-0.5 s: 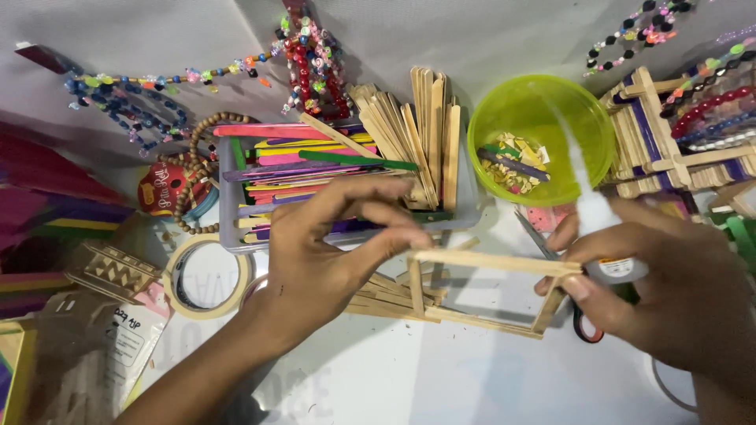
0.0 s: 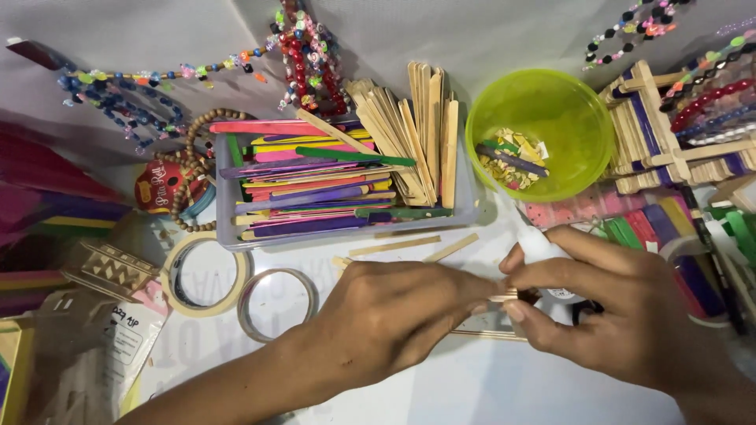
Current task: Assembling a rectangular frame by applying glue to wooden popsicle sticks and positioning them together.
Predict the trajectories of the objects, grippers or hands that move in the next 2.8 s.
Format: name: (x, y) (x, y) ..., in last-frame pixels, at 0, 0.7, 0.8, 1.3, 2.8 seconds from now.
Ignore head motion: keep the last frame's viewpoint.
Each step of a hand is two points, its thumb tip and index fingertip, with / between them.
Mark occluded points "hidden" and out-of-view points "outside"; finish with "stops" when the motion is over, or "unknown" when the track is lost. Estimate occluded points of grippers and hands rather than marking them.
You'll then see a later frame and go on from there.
wooden popsicle stick frame: (490, 313) (485, 315) (485, 314) (484, 302) (439, 288)
white glue bottle with long nozzle: (545, 256) (549, 257) (549, 256) (556, 257) (650, 221)
left hand: (470, 308)/(492, 299) (461, 303)/(492, 289) (461, 302)/(493, 291) (464, 304)/(457, 300) (456, 291)/(445, 276)
right hand: (513, 305)/(512, 281) (516, 301)/(513, 274) (519, 301)/(514, 275) (527, 310)/(513, 283) (620, 250)/(592, 238)

